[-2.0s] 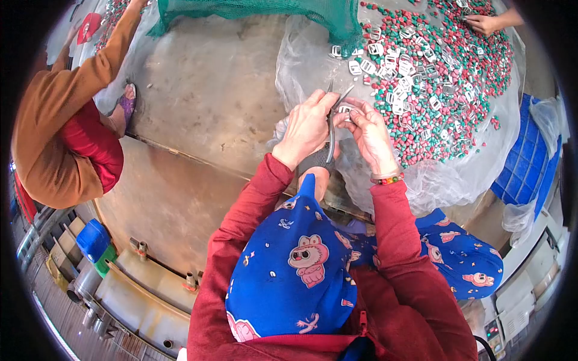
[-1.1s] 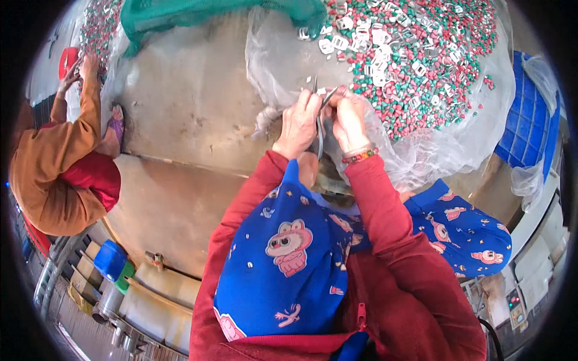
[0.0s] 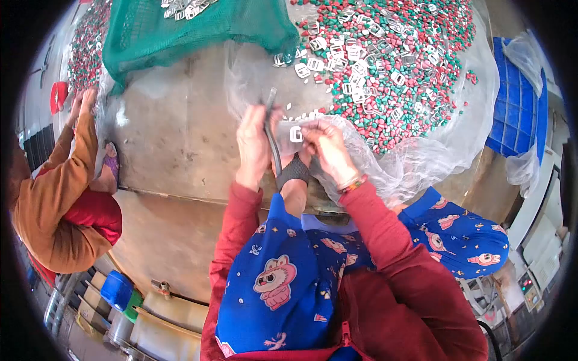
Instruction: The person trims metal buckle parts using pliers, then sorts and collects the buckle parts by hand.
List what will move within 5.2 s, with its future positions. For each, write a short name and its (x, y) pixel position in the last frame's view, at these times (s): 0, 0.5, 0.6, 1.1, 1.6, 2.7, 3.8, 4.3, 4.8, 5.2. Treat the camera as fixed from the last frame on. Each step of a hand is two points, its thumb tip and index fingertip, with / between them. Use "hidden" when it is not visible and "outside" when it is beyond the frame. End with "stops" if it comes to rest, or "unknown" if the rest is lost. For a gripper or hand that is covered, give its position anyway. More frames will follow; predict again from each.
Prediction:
gray metal pliers: (269, 133) (297, 141) (297, 146) (281, 145) (278, 165) (286, 154) (266, 170) (286, 156) (280, 169) (276, 184)
silver metal buckle: (296, 134) (303, 124) (303, 128) (286, 123) (293, 126) (292, 127) (272, 143) (291, 103) (287, 125) (292, 139)
left hand: (276, 113)/(271, 110) (293, 138)/(297, 123) (298, 141)/(298, 129) (280, 132)/(275, 121) (283, 149)/(273, 142) (294, 133)/(287, 130) (277, 150)/(270, 144) (300, 136)/(301, 128) (280, 141)/(276, 130) (299, 162)/(298, 151)
right hand: (303, 132)/(301, 129) (306, 120)/(301, 118) (304, 118)/(300, 118) (291, 117)/(287, 117) (296, 113)/(289, 121) (303, 116)/(297, 115) (288, 140)/(273, 129) (302, 98)/(293, 95) (291, 124)/(278, 120) (307, 130)/(292, 132)

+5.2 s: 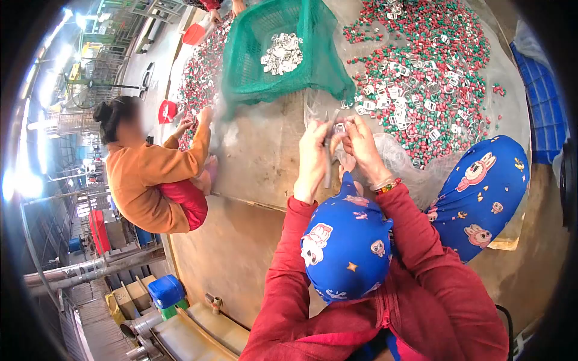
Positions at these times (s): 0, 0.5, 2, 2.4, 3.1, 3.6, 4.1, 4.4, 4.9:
gray metal pliers: (328, 147) (326, 154) (438, 97) (444, 107) (440, 113) (441, 107) (443, 99) (437, 94) (439, 116)
silver metal buckle: (340, 128) (334, 125) (468, 65) (458, 70) (448, 83) (436, 81) (447, 78) (440, 69) (442, 69)
left hand: (340, 135)/(339, 127) (337, 144)/(330, 140) (451, 83)/(443, 68) (446, 87)/(437, 78) (448, 101)/(441, 108) (438, 99)/(426, 108) (444, 98)/(434, 105) (438, 94)/(428, 101) (446, 96)/(437, 106)
right hand: (347, 123)/(339, 124) (340, 120)/(335, 120) (472, 60)/(467, 64) (459, 56)/(455, 68) (444, 78)/(450, 93) (432, 70)/(434, 83) (442, 67)/(446, 80) (439, 59)/(438, 73) (438, 58)/(437, 72)

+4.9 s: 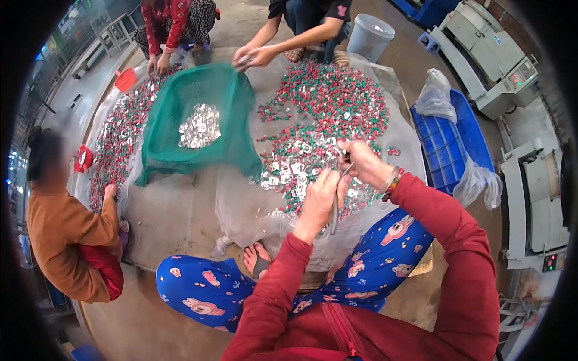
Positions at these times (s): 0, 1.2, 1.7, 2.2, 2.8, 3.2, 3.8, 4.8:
gray metal pliers: (337, 191) (319, 178) (323, 201) (304, 195) (315, 207) (299, 197) (298, 211) (287, 218)
silver metal buckle: (341, 152) (325, 159) (326, 187) (310, 180) (320, 189) (319, 184) (308, 188) (297, 201)
left hand: (343, 176)/(336, 184) (322, 167)/(315, 155) (322, 193)/(320, 187) (308, 182)/(306, 181) (321, 192)/(318, 190) (313, 182)/(315, 186) (310, 196)/(311, 199) (290, 200)/(286, 201)
right hand: (339, 143)/(337, 154) (327, 158)/(323, 155) (329, 182)/(324, 183) (317, 182)/(313, 180) (323, 187)/(317, 187) (321, 184)/(320, 180) (316, 182)/(312, 183) (303, 199)/(302, 198)

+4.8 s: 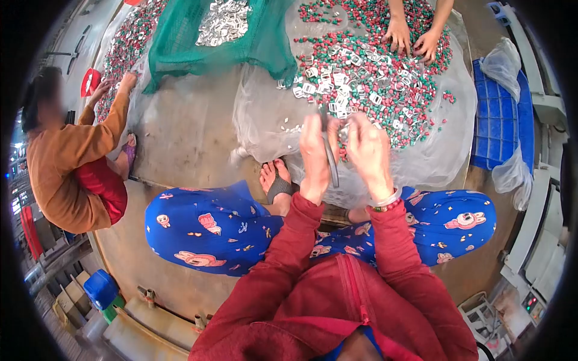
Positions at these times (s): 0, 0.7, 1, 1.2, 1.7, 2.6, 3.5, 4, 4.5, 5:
gray metal pliers: (326, 143) (338, 143) (328, 144) (319, 139) (320, 143) (327, 149) (296, 140) (316, 142) (316, 140) (305, 145)
silver metal buckle: (343, 124) (351, 124) (346, 119) (338, 120) (342, 122) (340, 123) (343, 120) (343, 124) (334, 120) (324, 125)
left hand: (335, 120)/(328, 120) (352, 132)/(349, 124) (350, 130)/(340, 120) (338, 127)/(329, 117) (338, 128)/(333, 116) (341, 130)/(331, 117) (307, 116)/(310, 117) (336, 125)/(335, 119) (335, 124)/(332, 115) (327, 130)/(326, 117)
right hand: (353, 122)/(350, 120) (359, 114)/(351, 115) (355, 110)/(348, 111) (347, 114)/(343, 113) (355, 115)/(348, 117) (351, 118)/(346, 118) (353, 117)/(347, 116) (346, 126)/(349, 110) (343, 128)/(337, 113) (332, 127)/(326, 116)

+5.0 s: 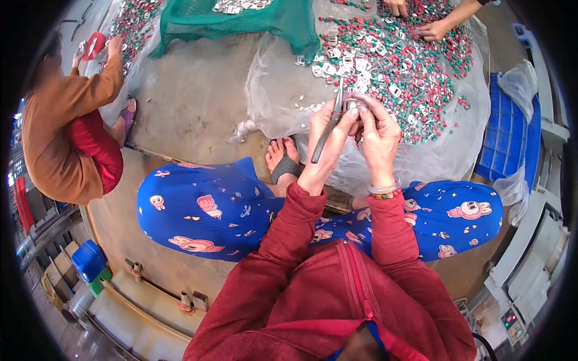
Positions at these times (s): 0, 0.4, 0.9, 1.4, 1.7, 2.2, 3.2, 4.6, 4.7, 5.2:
gray metal pliers: (331, 123) (332, 127) (336, 128) (330, 122) (339, 119) (359, 133) (353, 130) (358, 145) (352, 139) (360, 153)
silver metal buckle: (353, 106) (351, 104) (364, 102) (357, 95) (364, 99) (375, 112) (367, 113) stops
left hand: (357, 111)/(356, 97) (350, 106)/(344, 101) (363, 113)/(355, 102) (352, 102)/(347, 98) (365, 106)/(355, 98) (374, 122)/(375, 109) (363, 118)/(363, 112) (361, 126)/(364, 121) (360, 121)/(363, 116) (364, 135)/(367, 131)
right hand: (361, 109)/(356, 97) (359, 107)/(350, 96) (376, 105)/(366, 91) (362, 105)/(354, 96) (372, 104)/(365, 94) (383, 112)/(376, 101) (377, 110)/(369, 111) (379, 110)/(372, 109) stops

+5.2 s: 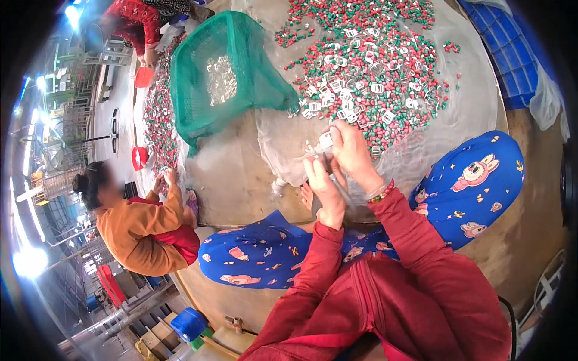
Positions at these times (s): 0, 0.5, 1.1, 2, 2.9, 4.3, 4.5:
gray metal pliers: (332, 176) (299, 173) (325, 178) (313, 179) (333, 184) (308, 175) (311, 172)
silver metal buckle: (326, 141) (315, 160) (317, 151) (319, 148) (323, 150) (313, 151) (318, 152)
left hand: (330, 160)/(328, 156) (295, 150)/(291, 153) (320, 163)/(317, 159) (317, 157)/(312, 149) (327, 165)/(324, 157) (308, 155)/(303, 150) (312, 151)/(305, 148)
right hand: (331, 128)/(327, 130) (316, 150)/(315, 152) (324, 138)/(319, 142) (323, 138)/(318, 143) (330, 137)/(324, 142) (319, 147)/(311, 147) (322, 147)/(315, 147)

